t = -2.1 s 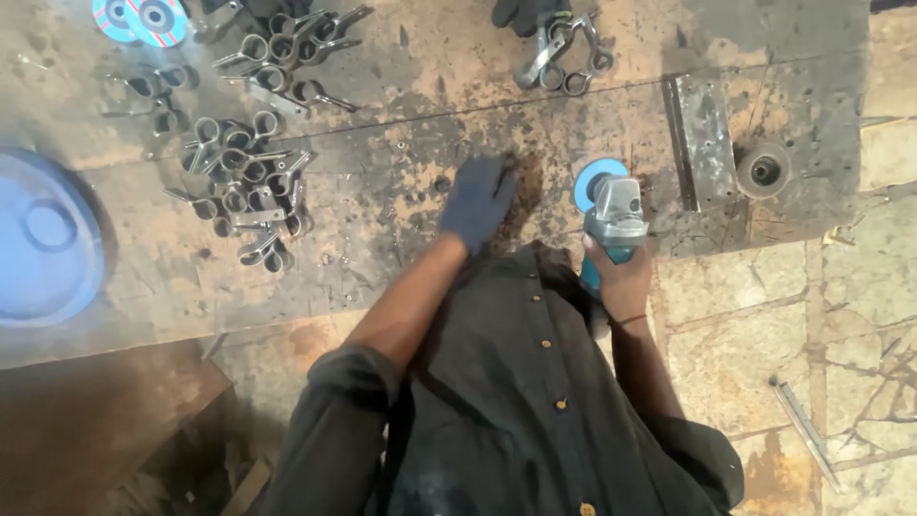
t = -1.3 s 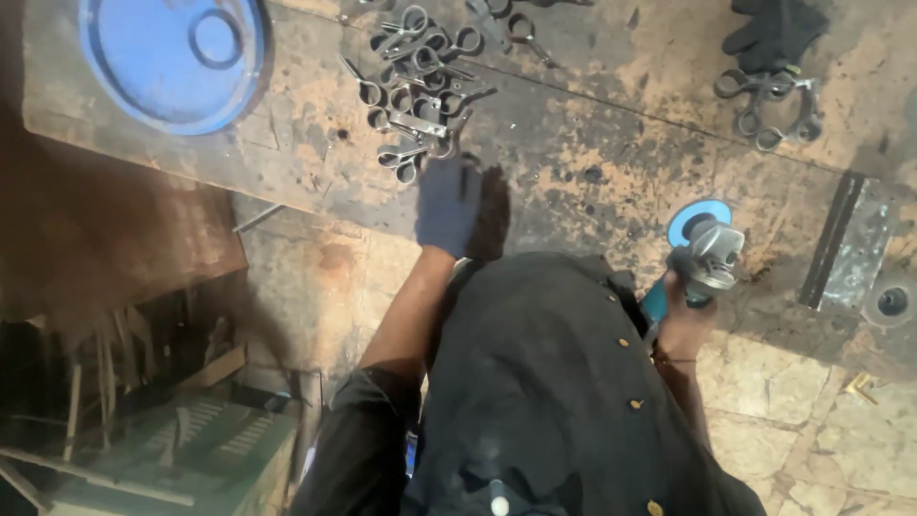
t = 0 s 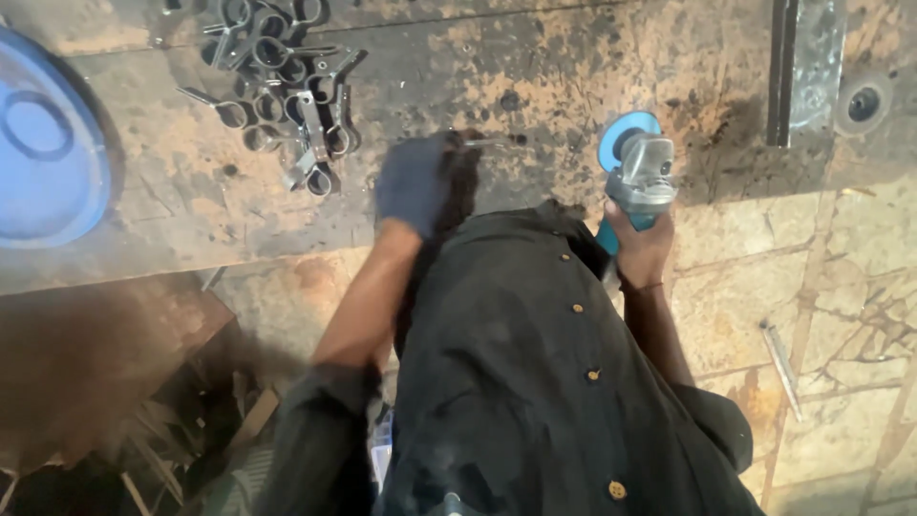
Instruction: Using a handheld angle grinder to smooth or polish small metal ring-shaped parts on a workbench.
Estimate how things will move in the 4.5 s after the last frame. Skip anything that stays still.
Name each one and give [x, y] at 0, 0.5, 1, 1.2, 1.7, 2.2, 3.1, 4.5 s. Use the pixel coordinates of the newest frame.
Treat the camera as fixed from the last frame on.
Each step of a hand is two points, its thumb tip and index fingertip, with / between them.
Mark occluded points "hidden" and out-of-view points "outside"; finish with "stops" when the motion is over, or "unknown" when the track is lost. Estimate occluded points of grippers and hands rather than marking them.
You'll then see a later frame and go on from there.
angle grinder with blue disc: [639, 175] [611, 173] [604, 178] [599, 177] [589, 160] [582, 157] stops
metal ring clamp with flat tail: [464, 143] [531, 149] [537, 144] [537, 144] [534, 138] stops
left hand: [473, 147]/[461, 147] [517, 164]/[522, 153] [524, 160]/[533, 151] [521, 156]/[535, 148] [523, 155]/[538, 141] [527, 152]/[533, 149] [531, 149]/[533, 147] [534, 147]/[528, 146]
right hand: [610, 205]/[623, 190] [585, 201]/[614, 201] [576, 205]/[614, 202] [572, 205]/[615, 203] [561, 190]/[606, 182] [557, 189]/[604, 175] [554, 186]/[594, 172] [559, 188]/[597, 172]

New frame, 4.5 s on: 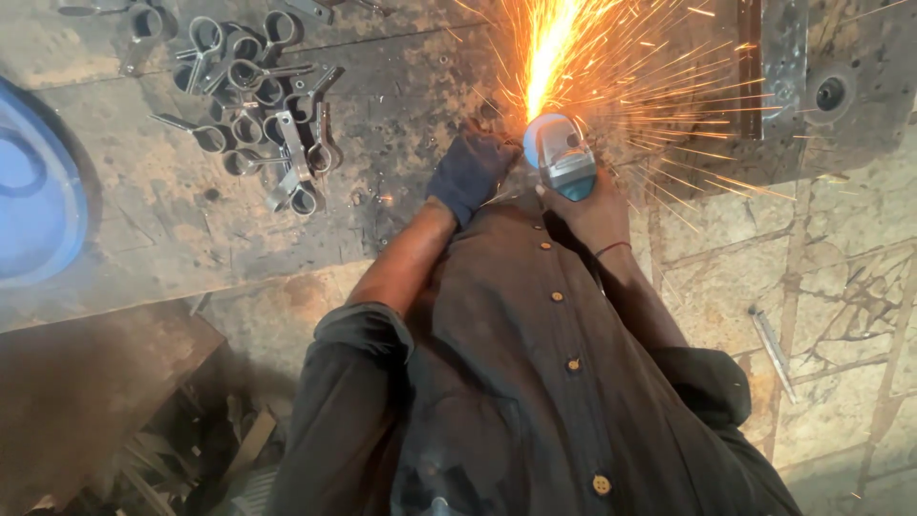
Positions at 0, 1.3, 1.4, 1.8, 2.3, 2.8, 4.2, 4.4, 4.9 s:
angle grinder with blue disc: [563, 158] [562, 159] [562, 158] [562, 156] [564, 156] [564, 151] [585, 156] [589, 166] [587, 168]
left hand: [516, 155]/[510, 154] [502, 151]/[498, 150] [509, 157]/[511, 155] [511, 155]/[504, 159] [497, 154]/[502, 155] [509, 159]/[515, 156] [513, 157]/[519, 152] [507, 159]/[504, 150] [515, 156]/[502, 124]
right hand: [543, 193]/[580, 174] [543, 194]/[582, 177] [542, 192]/[579, 172] [542, 191]/[579, 171] [542, 190]/[582, 170] [541, 187]/[584, 169] [557, 186]/[596, 174] [563, 197]/[602, 190] [561, 199]/[599, 189]

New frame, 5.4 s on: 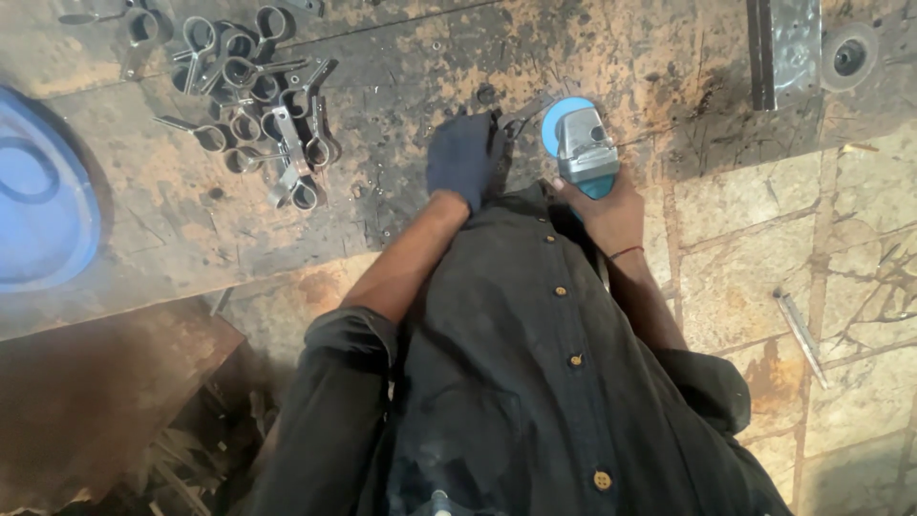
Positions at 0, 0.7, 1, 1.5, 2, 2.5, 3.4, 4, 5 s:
angle grinder with blue disc: [585, 148] [580, 150] [581, 149] [567, 148] [561, 145] [561, 141] stops
left hand: [502, 134]/[487, 127] [496, 136]/[508, 121] [499, 143]/[515, 131] [505, 149]/[514, 137] [511, 147]/[510, 146] stops
right hand: [559, 182]/[598, 170] [555, 184]/[598, 173] [558, 182]/[600, 173] [546, 185]/[593, 176] [540, 181]/[584, 164] [540, 176]/[581, 155] stops

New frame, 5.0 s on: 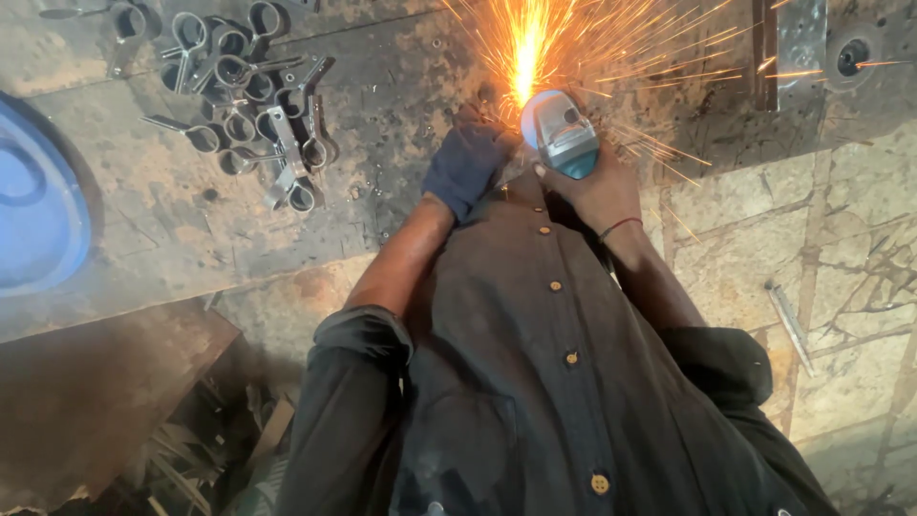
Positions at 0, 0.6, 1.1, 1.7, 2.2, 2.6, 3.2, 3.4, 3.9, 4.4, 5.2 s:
angle grinder with blue disc: [565, 136] [567, 131] [563, 134] [566, 133] [598, 134] [609, 140] [604, 138] [581, 143] [581, 142] [584, 135] [583, 129]
metal ring clamp with flat tail: [509, 130] [510, 133] [507, 131] [512, 134] [524, 138] [528, 139] [536, 143] [530, 147] stops
left hand: [504, 148]/[508, 146] [505, 144]/[511, 138] [503, 149]/[501, 150] [505, 151]/[510, 148] [507, 155]/[507, 131] [514, 145]/[513, 123] [518, 159]/[517, 151] [517, 159]/[519, 144] [516, 160]/[518, 149] [528, 165]/[520, 151] [525, 163]/[518, 145]
right hand: [540, 172]/[583, 148] [542, 169]/[588, 150] [537, 174]/[592, 152] [542, 174]/[594, 156] [575, 172]/[622, 157] [588, 183]/[638, 162] [589, 182]/[631, 117] [572, 187]/[618, 137] [574, 188]/[618, 150] [574, 178]/[620, 136] [575, 172]/[618, 114]

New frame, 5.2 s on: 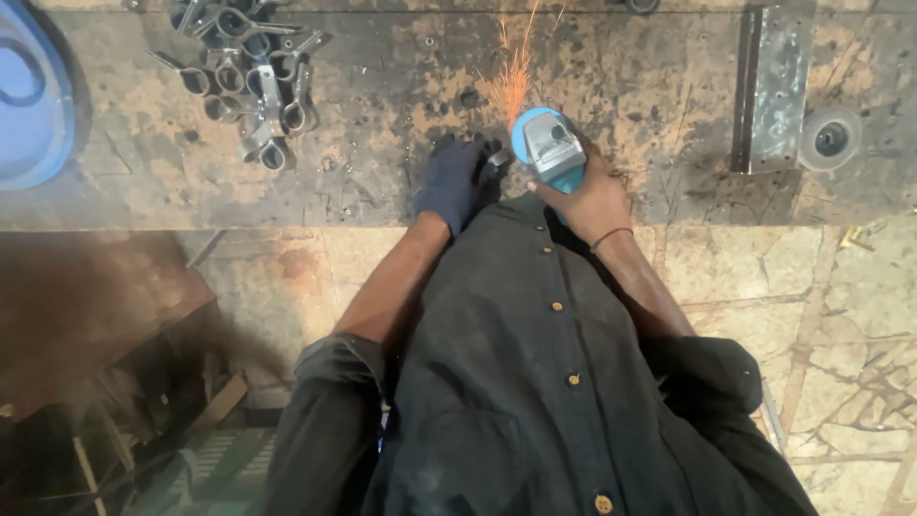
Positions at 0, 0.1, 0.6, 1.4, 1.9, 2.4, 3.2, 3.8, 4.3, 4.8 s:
angle grinder with blue disc: [552, 149] [551, 153] [566, 157] [571, 161] [569, 151] [554, 139] [557, 138] [559, 133] [566, 137] [660, 160]
metal ring clamp with flat tail: [499, 158] [500, 157] [499, 148] [505, 123] [511, 146] [507, 146] [508, 144] [510, 146] [510, 144] [510, 110]
left hand: [491, 171]/[488, 152] [492, 164]/[489, 148] [488, 159]/[480, 147] [486, 135]/[483, 124] [504, 160]/[504, 142] [501, 168]/[500, 143] [502, 164]/[502, 142] [503, 167]/[503, 140] [503, 160]/[501, 146] [495, 120]/[500, 130]
right hand: [535, 188]/[589, 143] [535, 193]/[584, 158] [547, 195]/[596, 152] [551, 202]/[604, 165] [550, 189]/[603, 168] [535, 180]/[590, 144] [535, 177]/[589, 134] [536, 172]/[594, 140] [543, 173]/[595, 149] [625, 183]/[654, 173]

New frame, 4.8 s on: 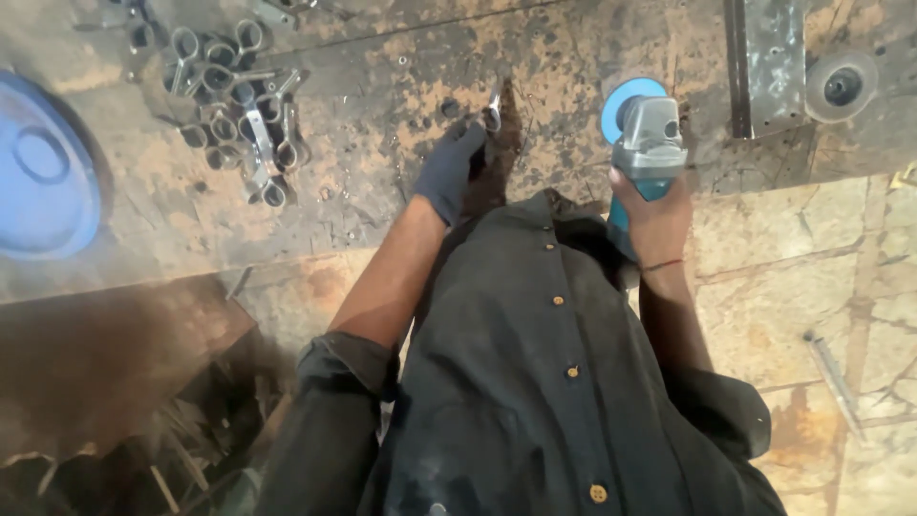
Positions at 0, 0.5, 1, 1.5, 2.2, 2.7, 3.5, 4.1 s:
angle grinder with blue disc: [648, 143] [671, 152] [636, 140] [579, 133] [575, 145] [589, 154] [595, 157] [592, 143]
metal ring clamp with flat tail: [491, 115] outside outside outside outside hidden hidden hidden
metal ring clamp with flat tail: [188, 132] [188, 132] [188, 132] [188, 132] [213, 143] [440, 167] [482, 162] [518, 135]
left hand: [478, 127]/[486, 134] [511, 106]/[495, 87] [373, 156]/[379, 150] [194, 138]/[174, 129] [204, 150]/[198, 146] [441, 179]/[441, 165] [479, 179]/[480, 171] [511, 148]/[512, 137]
right hand: [613, 173]/[645, 156] [634, 181]/[655, 173] [603, 172]/[617, 152] [548, 171]/[565, 153] [545, 187]/[568, 162] [559, 196]/[583, 177] [570, 198]/[610, 175] [568, 182]/[616, 144]

